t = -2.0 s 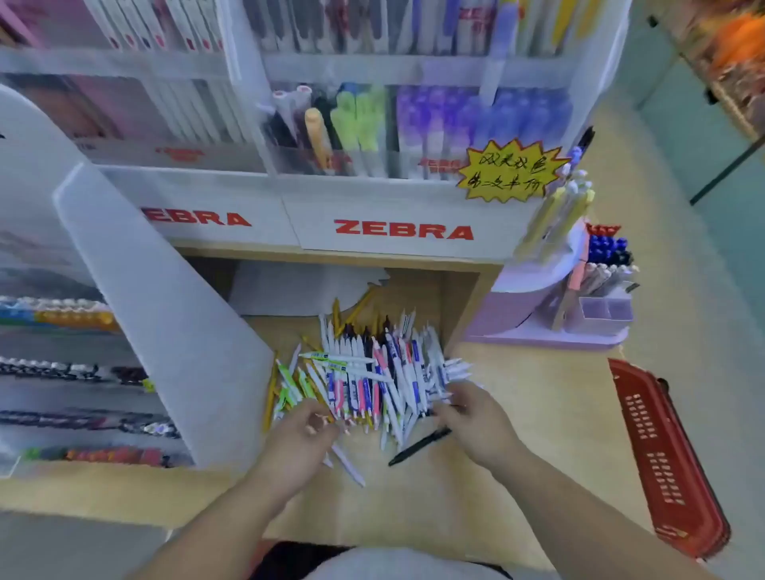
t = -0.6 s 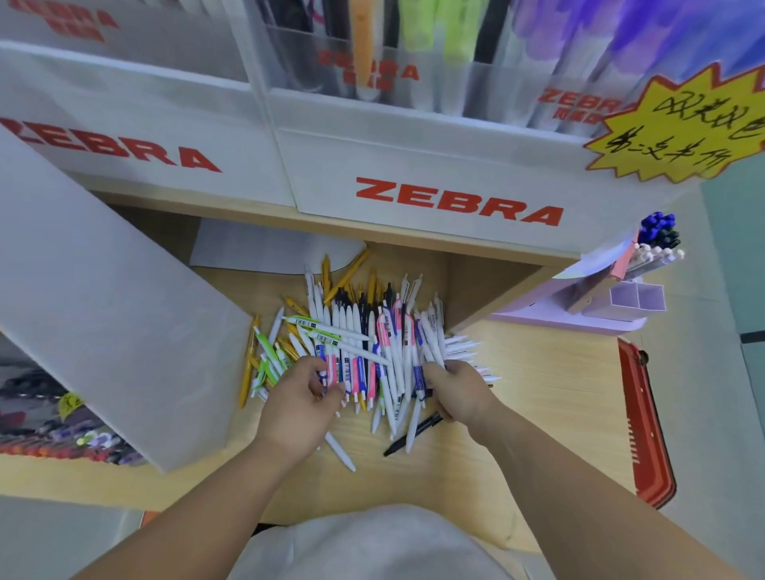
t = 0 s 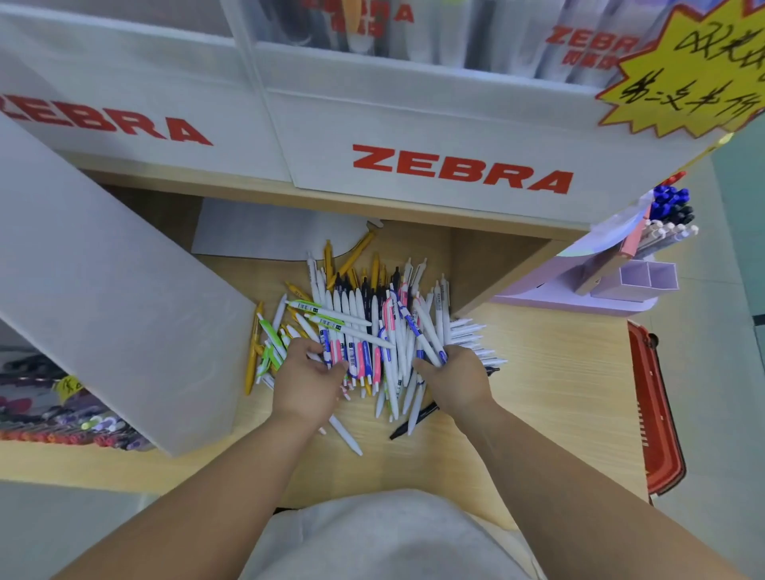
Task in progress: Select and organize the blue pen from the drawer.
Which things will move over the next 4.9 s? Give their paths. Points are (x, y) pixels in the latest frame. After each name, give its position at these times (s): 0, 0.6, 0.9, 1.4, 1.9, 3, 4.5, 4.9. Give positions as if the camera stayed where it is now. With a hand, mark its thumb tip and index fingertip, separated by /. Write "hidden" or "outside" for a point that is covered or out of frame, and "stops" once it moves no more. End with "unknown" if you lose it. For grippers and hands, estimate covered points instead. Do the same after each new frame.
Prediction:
bunch of blue and white pens: (426, 337) (425, 344) (451, 389) (506, 410) (565, 380) (570, 327) (551, 323) (551, 323)
blue and white pen: (325, 336) (317, 345) (299, 394) (305, 390) (503, 428) (540, 339) (573, 356) (573, 356)
left hand: (343, 359)/(325, 350) (312, 365)/(316, 382) (287, 428)/(284, 446) (307, 426)/(322, 432) (489, 468)/(490, 484) (532, 347)/(530, 343) (366, 389)/(370, 389) (356, 355)/(343, 352)
right hand: (417, 358)/(424, 365) (422, 368)/(434, 383) (447, 417)/(451, 433) (509, 437)/(516, 452) (579, 404)/(592, 411) (598, 343)/(596, 318) (509, 387)/(514, 369) (388, 375)/(395, 369)

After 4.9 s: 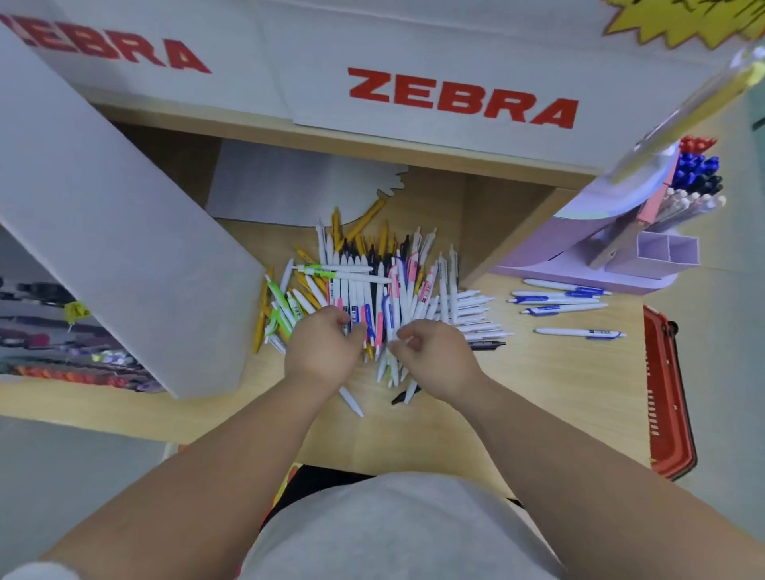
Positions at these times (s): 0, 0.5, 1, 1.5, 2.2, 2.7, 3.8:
bunch of blue and white pens: (390, 316) (395, 313) (402, 319) (442, 289) (433, 293) (430, 298) (414, 304)
pair of blue and white pens: hidden (351, 305) (343, 307) (343, 297) (327, 341) (351, 288) (362, 288)
left hand: (359, 318)/(347, 316) (359, 320)/(346, 324) (355, 318)/(350, 330) (346, 323)/(344, 327) (309, 366)/(329, 369) (352, 311)/(360, 326) (382, 310)/(371, 322)
right hand: (390, 339)/(398, 335) (392, 344)/(403, 353) (396, 343)/(410, 356) (429, 304)/(432, 311) (412, 311)/(426, 319) (421, 318)/(427, 332) (390, 316)/(394, 332)

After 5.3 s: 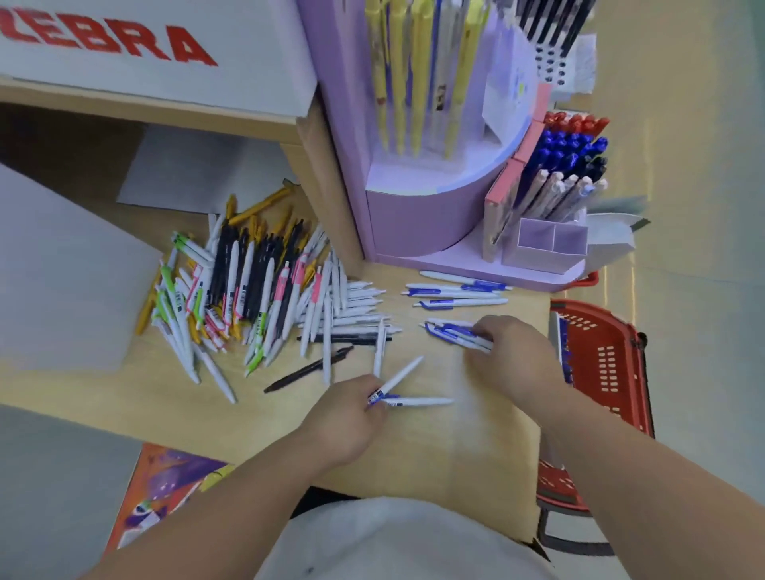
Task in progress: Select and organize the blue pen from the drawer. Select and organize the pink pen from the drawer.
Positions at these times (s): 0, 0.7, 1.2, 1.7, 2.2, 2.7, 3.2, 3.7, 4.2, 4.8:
bunch of blue and white pens: (458, 336) (479, 324) (459, 310) stops
pair of blue and white pens: (402, 390) (460, 351) (458, 325) (466, 319) stops
plain white pen: (379, 348) (379, 348) (379, 348) (379, 348) (379, 348) (379, 348) (372, 365) (275, 349) (170, 349) (170, 349)
left hand: (381, 399)/(375, 410) (444, 341)/(440, 336) (424, 342)/(428, 315) (429, 331)/(431, 301) (423, 323)/(418, 307) (415, 325)/(419, 311) (292, 394)/(288, 376) (231, 369)/(225, 375) (193, 295)/(189, 294) (184, 305)/(188, 303)
right hand: (474, 351)/(472, 336) (486, 376)/(495, 360) (496, 327)/(505, 329) (502, 315)/(514, 314) (501, 328)/(524, 311) (495, 339)/(519, 322) (370, 376)/(384, 371) (311, 352)/(318, 357) (292, 318)/(303, 324) (259, 296)/(281, 294)

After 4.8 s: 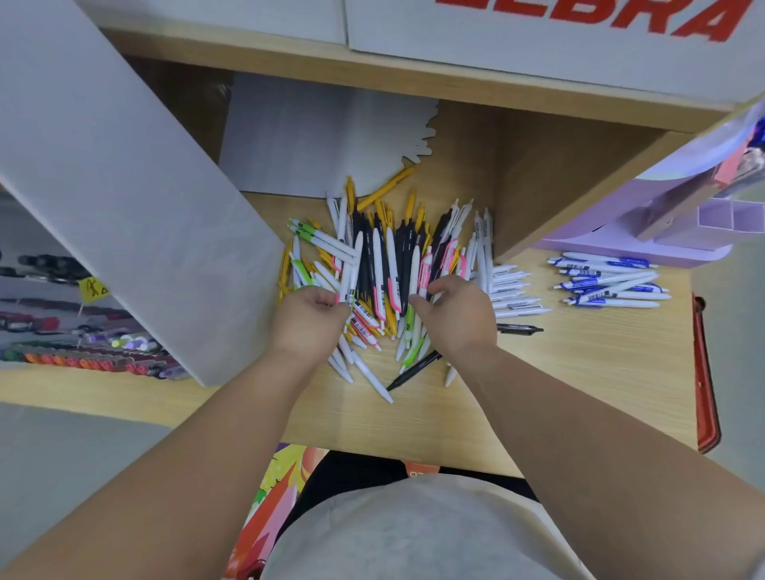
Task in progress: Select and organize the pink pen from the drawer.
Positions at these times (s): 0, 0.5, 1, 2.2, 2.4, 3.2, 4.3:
bunch of pink and white pens: (344, 285) (338, 309) (331, 280) (345, 273) (311, 267) (372, 273) (318, 329)
bunch of pink and white pens: (424, 277) (484, 276) (461, 272) (464, 278) (468, 276) (454, 273) (445, 282)
left hand: (340, 304)/(340, 300) (324, 320)/(331, 308) (343, 283)/(350, 300) (353, 285)/(353, 307) (325, 274)/(325, 292) (382, 285)/(357, 301) (333, 324)/(347, 317)
right hand: (417, 289)/(431, 285) (474, 292)/(472, 310) (446, 284)/(454, 299) (450, 286)/(458, 289) (446, 286)/(464, 298) (440, 287)/(449, 298) (434, 295)/(443, 313)

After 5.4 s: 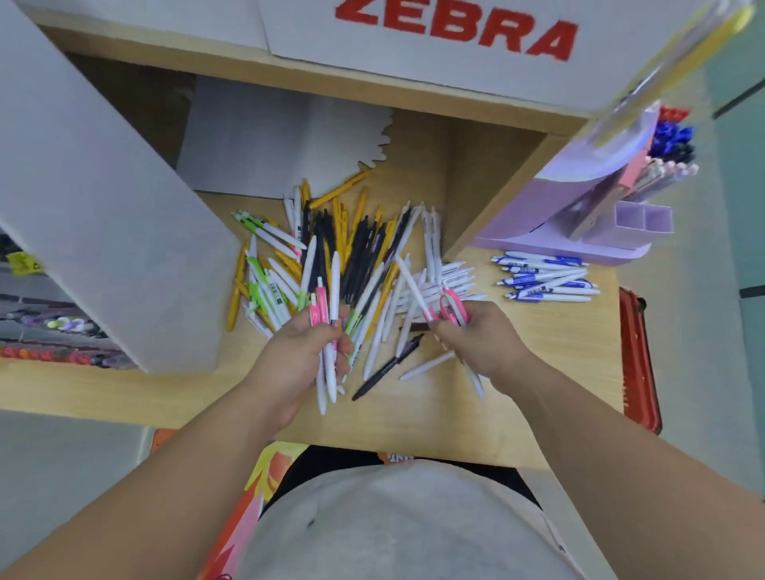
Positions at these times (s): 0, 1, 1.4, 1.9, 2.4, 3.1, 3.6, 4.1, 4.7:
bunch of pink and white pens: (324, 335) (495, 376) (531, 365) (552, 358) (577, 361) stops
bunch of pink and white pens: (453, 313) (582, 347) (588, 359) (578, 362) (597, 365) stops
pair of pink and white pens: hidden hidden hidden hidden hidden hidden hidden (299, 303) (315, 300)
left hand: (340, 331)/(353, 314) (502, 382)/(505, 382) (524, 355)/(517, 350) (550, 362)/(540, 339) (570, 359)/(570, 348) (541, 339)/(522, 329) (318, 325)/(304, 310) (289, 333)/(294, 311) (275, 293)/(280, 285)
right hand: (436, 324)/(448, 342) (568, 354)/(587, 352) (590, 349)/(588, 347) (584, 366)/(585, 355) (603, 362)/(606, 355) (580, 335)/(582, 333) (392, 336)/(397, 325) (308, 329)/(332, 326) (338, 321)/(358, 330)

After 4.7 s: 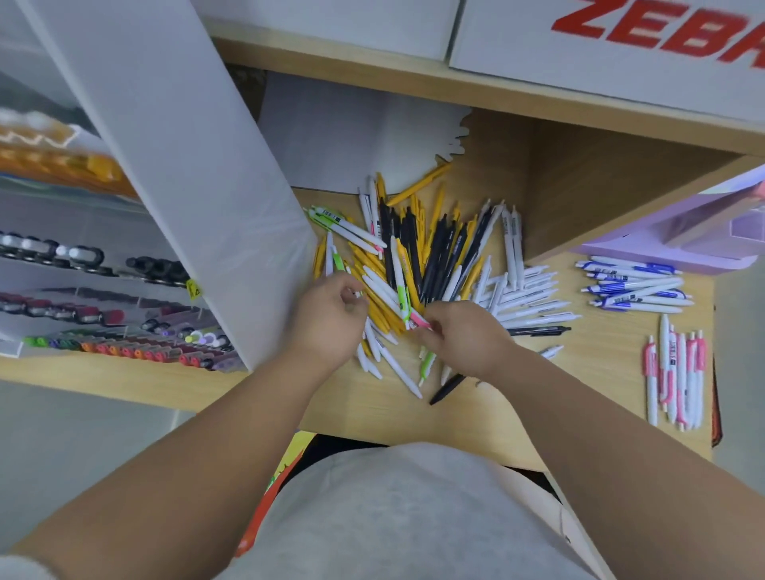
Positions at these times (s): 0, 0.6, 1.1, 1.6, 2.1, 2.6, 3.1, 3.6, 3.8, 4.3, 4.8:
pair of pink and white pens: (398, 304) (436, 328) (419, 333) (415, 329) (510, 362) (701, 406) (689, 385) (684, 383) stops
pink and white pen: (355, 238) (361, 211) (377, 210) (397, 307) (485, 314) (627, 396) (668, 368) (673, 365) (673, 364) (671, 369) (666, 368)
left hand: (359, 296)/(363, 288) (375, 223)/(358, 231) (370, 234)/(364, 238) (373, 319)/(377, 321) (462, 341)/(471, 338) (621, 403)/(620, 411) (663, 390)/(661, 391) (664, 376)/(662, 383) (665, 377)/(667, 381) (668, 371)/(668, 342) (672, 368)/(649, 339)
right hand: (420, 327)/(443, 338) (492, 326)/(482, 334) (447, 334)/(452, 333) (442, 312)/(440, 320) (536, 344)/(531, 352) (720, 384)/(720, 395) (697, 352)/(707, 359) (700, 377)/(706, 369) (700, 375)/(705, 365) (700, 371)/(704, 343) (700, 372)/(704, 357)

